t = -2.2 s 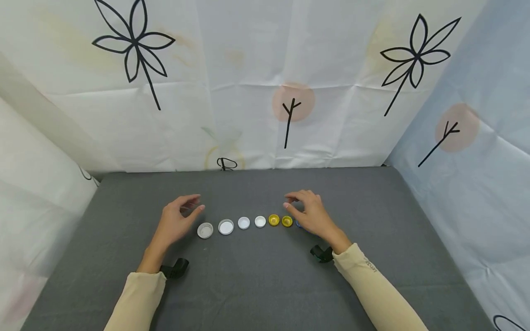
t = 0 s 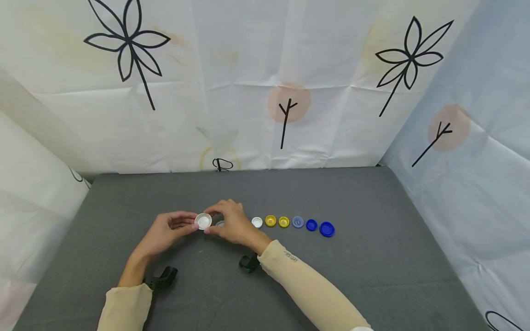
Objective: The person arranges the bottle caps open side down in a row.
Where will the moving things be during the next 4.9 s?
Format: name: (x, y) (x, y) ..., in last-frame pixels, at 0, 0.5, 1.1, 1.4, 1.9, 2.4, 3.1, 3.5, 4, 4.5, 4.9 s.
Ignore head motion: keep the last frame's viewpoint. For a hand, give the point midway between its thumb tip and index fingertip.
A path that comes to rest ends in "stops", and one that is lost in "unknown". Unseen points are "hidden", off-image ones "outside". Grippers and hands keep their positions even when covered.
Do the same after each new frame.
large off-white bottle cap: (203, 221) (208, 217) (212, 209) (213, 211) (207, 206) (201, 200) (201, 204) stops
left hand: (196, 223) (201, 217) (205, 211) (207, 212) (204, 209) (197, 202) (197, 206) (198, 207) (196, 207) (200, 216) (213, 229)
right hand: (201, 224) (208, 217) (215, 212) (214, 213) (207, 210) (199, 204) (201, 207) (201, 207) (203, 206) (213, 217) (220, 229)

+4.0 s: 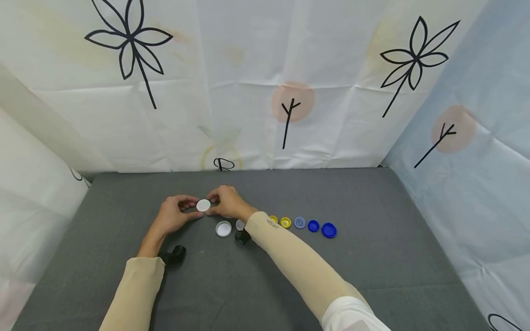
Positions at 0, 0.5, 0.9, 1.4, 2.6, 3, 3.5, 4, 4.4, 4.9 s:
large white bottle cap: (223, 229) (223, 229) (223, 229) (223, 229) (253, 211) (264, 211) (268, 210) (269, 209) (267, 207) (261, 207)
left hand: (197, 207) (201, 216) (214, 230) (218, 233) (246, 214) (259, 213) (263, 213) (262, 207) (259, 207) (257, 210)
right hand: (204, 206) (214, 218) (222, 230) (222, 231) (251, 215) (262, 214) (268, 214) (272, 209) (270, 209) (263, 210)

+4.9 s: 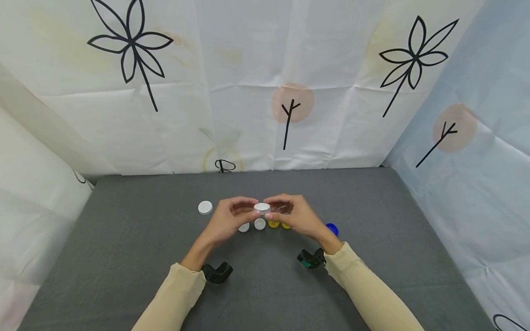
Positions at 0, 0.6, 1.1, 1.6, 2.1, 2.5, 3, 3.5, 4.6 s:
large white bottle cap: (262, 208) (234, 202) (222, 203) stops
white bottle cap with green logo: (243, 227) (243, 227) (243, 227) (243, 227) (243, 227) (243, 227) (243, 227) (243, 224) (263, 207)
left hand: (258, 210) (231, 206) (218, 207) (216, 208) (216, 207) (224, 211) (236, 226) (240, 229) (260, 212)
right hand: (264, 211) (234, 205) (221, 206) (220, 209) (221, 206) (231, 209) (244, 225) (244, 229) (263, 211)

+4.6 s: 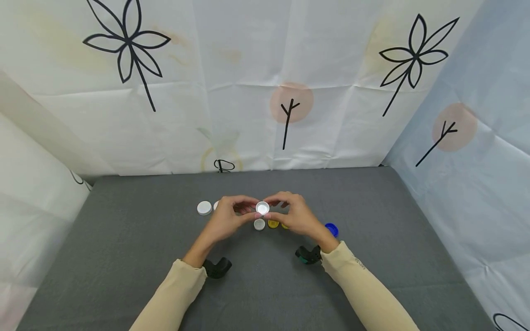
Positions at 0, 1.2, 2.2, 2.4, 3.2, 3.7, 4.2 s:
white bottle cap with green logo: (263, 208) (265, 205) (252, 203) (247, 202) (235, 205) stops
left hand: (260, 212) (260, 207) (251, 207) (244, 206) (232, 208) (233, 207) (247, 214)
right hand: (262, 212) (267, 207) (253, 207) (246, 205) (234, 208) (238, 207) (259, 212)

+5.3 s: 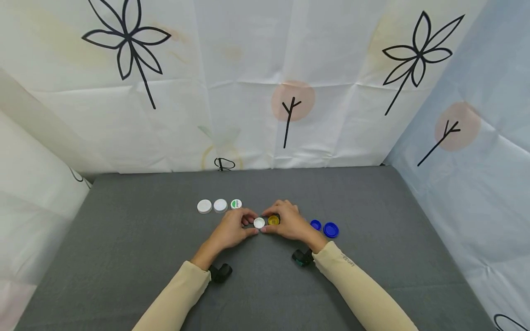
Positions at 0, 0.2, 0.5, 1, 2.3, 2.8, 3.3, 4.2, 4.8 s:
small white bottle cap with printed pattern: (259, 222) (259, 222) (259, 220) (261, 213) (259, 206) (253, 203) stops
left hand: (256, 226) (256, 226) (256, 224) (258, 215) (257, 208) (251, 206) (249, 206) (257, 210) (271, 225)
right hand: (259, 225) (259, 225) (258, 224) (261, 216) (260, 209) (253, 205) (249, 205) (262, 208) (274, 225)

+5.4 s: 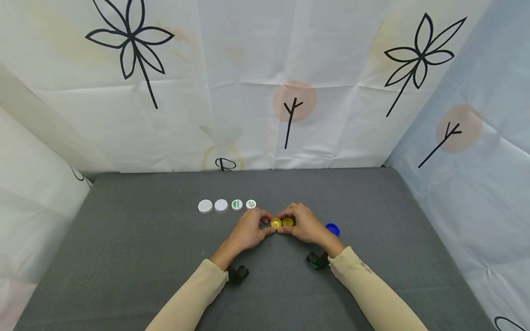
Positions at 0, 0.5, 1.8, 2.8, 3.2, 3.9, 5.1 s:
yellow bottle cap: (276, 222) (275, 223) (271, 208) (269, 203) stops
left hand: (273, 226) (273, 226) (267, 210) (267, 206) (264, 206) (263, 206) (284, 227)
right hand: (275, 227) (274, 227) (271, 211) (267, 206) (264, 206) (265, 206) (288, 227)

